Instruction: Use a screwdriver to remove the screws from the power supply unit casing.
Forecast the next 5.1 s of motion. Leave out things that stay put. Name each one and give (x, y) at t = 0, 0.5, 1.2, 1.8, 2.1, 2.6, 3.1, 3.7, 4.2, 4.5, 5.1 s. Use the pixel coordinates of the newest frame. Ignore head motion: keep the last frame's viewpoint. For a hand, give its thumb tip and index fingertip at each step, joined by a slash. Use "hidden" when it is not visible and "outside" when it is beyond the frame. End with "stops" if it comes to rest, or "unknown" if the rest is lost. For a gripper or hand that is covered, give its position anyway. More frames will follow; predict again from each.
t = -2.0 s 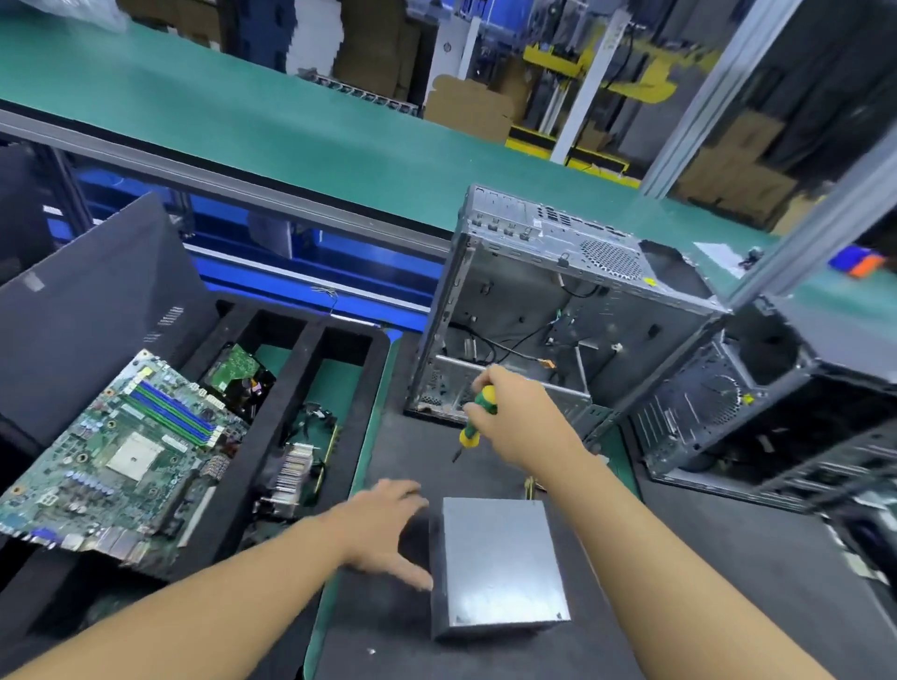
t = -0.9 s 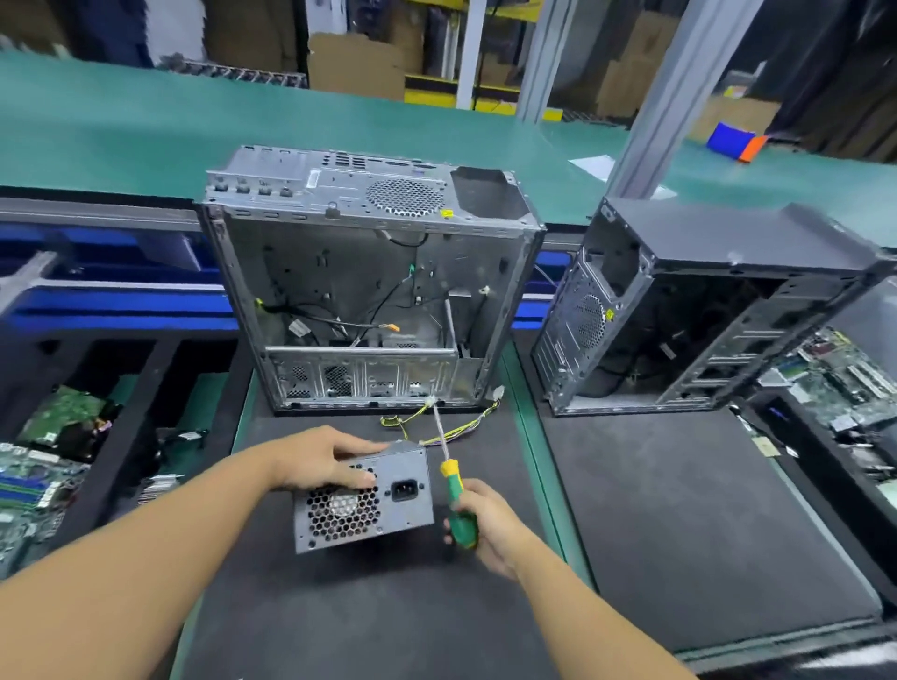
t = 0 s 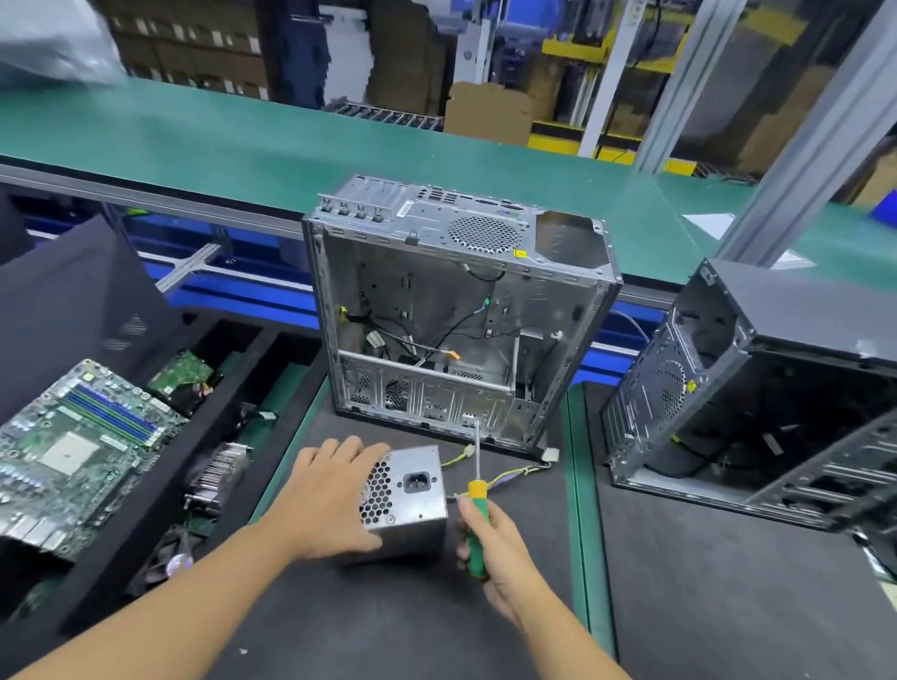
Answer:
silver power supply unit: (392, 502) (400, 590) (372, 512) (360, 506) (365, 508) (364, 500) stops
green and yellow screwdriver: (478, 501) (456, 498) (418, 436) (405, 389) (389, 424) (415, 434) (423, 438) (419, 443) (434, 444) (414, 440) (416, 438)
left hand: (380, 545)/(388, 450) (386, 641)/(405, 518) (369, 546)/(392, 444) (344, 418)/(362, 423) (353, 445)/(375, 438) (401, 485)/(409, 476) (424, 485)/(418, 487) (418, 496)/(411, 492) (418, 490)/(413, 493) stops
right hand: (455, 500)/(458, 516) (444, 508)/(454, 526) (421, 457)/(431, 452) (414, 384)/(431, 361) (388, 402)/(402, 389) (417, 408)/(436, 398) (422, 410)/(441, 400) (421, 412)/(440, 403) (437, 415)/(457, 403) (412, 418)/(431, 405) (414, 414)/(433, 402)

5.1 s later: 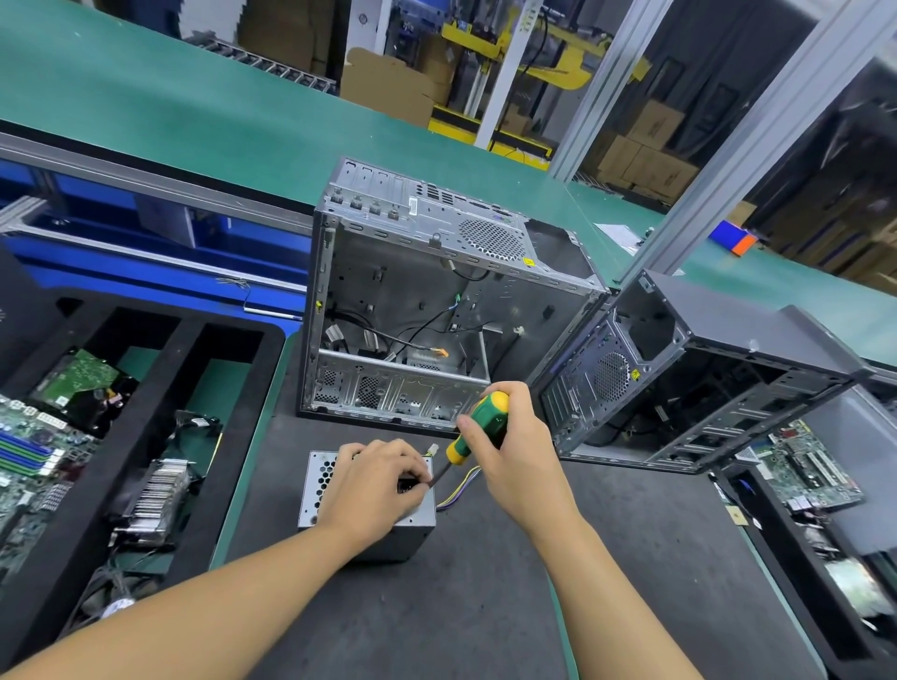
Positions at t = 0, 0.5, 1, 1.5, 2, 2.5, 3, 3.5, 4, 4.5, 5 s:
green and yellow screwdriver: (465, 440) (453, 443) (451, 450) (442, 444) (453, 451) (460, 456) (459, 455) (464, 464) (463, 457) (457, 453) (453, 448)
left hand: (427, 481)/(425, 487) (421, 507)/(427, 468) (433, 531)/(424, 457) (429, 527)/(423, 454) (429, 528)/(423, 458) (430, 536)/(423, 464) (430, 533)/(416, 469) (432, 532)/(420, 468) (437, 527)/(416, 467) stops
right hand: (458, 417)/(481, 406) (433, 404)/(485, 410) (436, 398)/(486, 422) (439, 430)/(457, 412) (471, 415)/(467, 407) (465, 424)/(453, 410) (458, 443)/(452, 418) (440, 411)/(462, 408) (457, 414)/(456, 398) (450, 437)/(442, 402) (441, 436)/(442, 401)

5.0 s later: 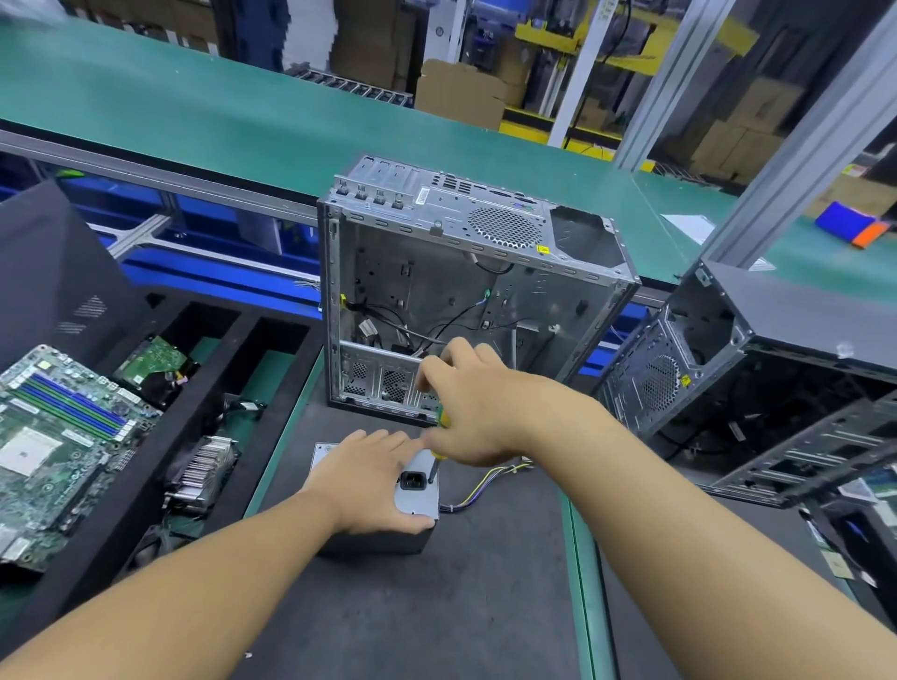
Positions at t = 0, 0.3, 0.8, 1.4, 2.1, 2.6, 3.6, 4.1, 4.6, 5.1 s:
green and yellow screwdriver: (440, 443) (437, 454) (435, 464) (443, 446) (441, 451) (444, 443) (434, 458) (434, 463) (444, 442) (441, 451)
left hand: (432, 522)/(419, 462) (432, 523)/(417, 467) (433, 520)/(418, 465) (433, 521)/(424, 456) (433, 514)/(435, 455) (424, 499)/(427, 457) (424, 484)/(422, 475) (425, 489)/(424, 471) (424, 481)/(439, 454) (426, 483)/(443, 454)
right hand: (426, 429)/(435, 394) (435, 418)/(438, 401) (405, 406)/(442, 379) (438, 392)/(442, 377) (411, 387)/(448, 369) (423, 381)/(461, 376) (437, 406)/(430, 392) (426, 398)/(438, 384) (436, 379)/(451, 376) (439, 400)/(432, 388)

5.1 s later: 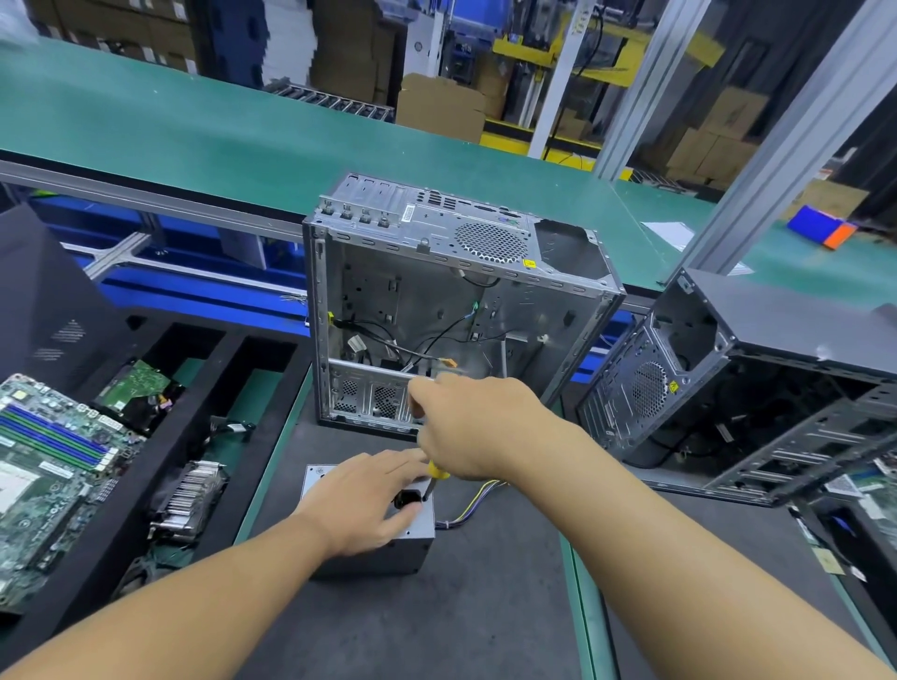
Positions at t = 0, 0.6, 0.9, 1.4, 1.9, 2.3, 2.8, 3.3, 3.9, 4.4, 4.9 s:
green and yellow screwdriver: (436, 470) (432, 472) (439, 463) (380, 437) (182, 455) (151, 430) (371, 427) (409, 455) (403, 449) (401, 453) (391, 458)
left hand: (421, 501)/(437, 470) (417, 502)/(430, 498) (424, 502)/(427, 503) (265, 460)/(262, 454) (96, 504)/(111, 495) (105, 491)/(119, 492) (366, 507)/(377, 461) (391, 501)/(401, 499) (388, 491)/(395, 484) (388, 491)/(394, 488) (388, 496)/(392, 498)
right hand: (431, 418)/(425, 405) (421, 418)/(432, 404) (432, 412)/(425, 404) (375, 394)/(375, 398) (151, 412)/(167, 412) (131, 381)/(144, 384) (372, 375)/(385, 377) (409, 412)/(420, 416) (401, 407)/(414, 412) (389, 412)/(419, 417) (383, 431)/(407, 426)

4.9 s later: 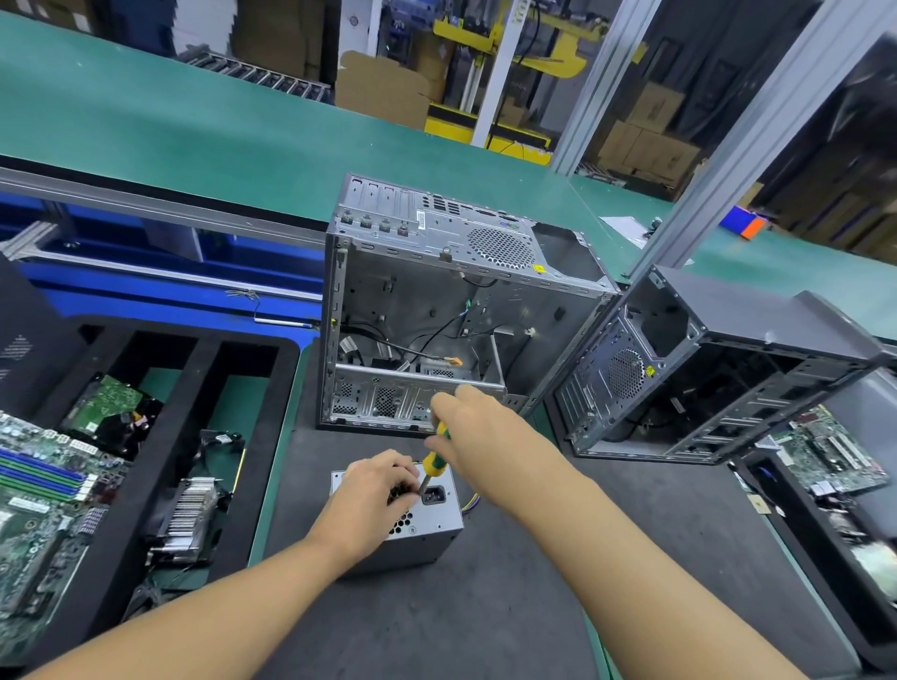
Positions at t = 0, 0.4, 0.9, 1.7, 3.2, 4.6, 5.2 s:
left hand: (416, 493)/(420, 494) (397, 475)/(397, 468) (396, 473)/(391, 472) (397, 473)/(385, 477) (442, 497)/(408, 459) (443, 494)/(402, 490) (440, 494)/(406, 476)
right hand: (425, 434)/(446, 428) (419, 425)/(446, 431) (434, 429)/(437, 420) (432, 447)/(422, 425) (413, 400)/(440, 398) (431, 449)/(427, 425) (415, 409)/(438, 404)

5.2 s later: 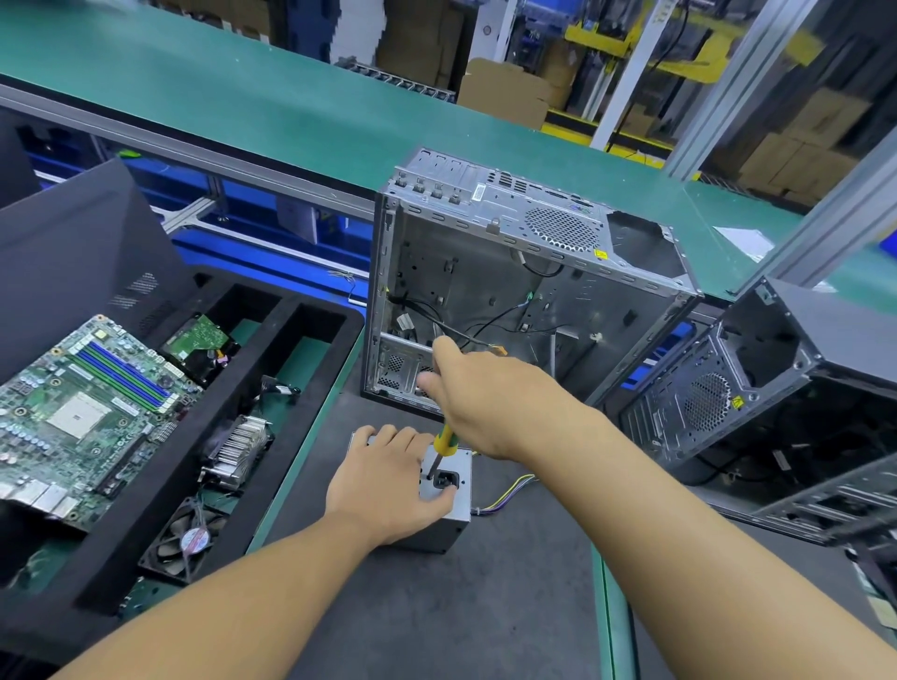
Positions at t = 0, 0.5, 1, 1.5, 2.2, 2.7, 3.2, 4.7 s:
green and yellow screwdriver: (444, 442) (439, 443) (438, 441) (438, 438) (434, 440) (435, 440) (443, 440) (468, 430)
left hand: (453, 480)/(425, 456) (445, 487)/(425, 463) (424, 481)/(432, 464) (415, 486)/(426, 472) (415, 484)/(440, 463) (415, 484)/(434, 462) (414, 482)/(423, 471) (450, 488)/(437, 486)
right hand: (426, 377)/(452, 378) (434, 396)/(436, 390) (440, 413)/(440, 388) (422, 381)/(448, 377) (422, 397)/(436, 384) (427, 368)/(443, 370) (447, 405)/(444, 384) (461, 381)/(470, 381)

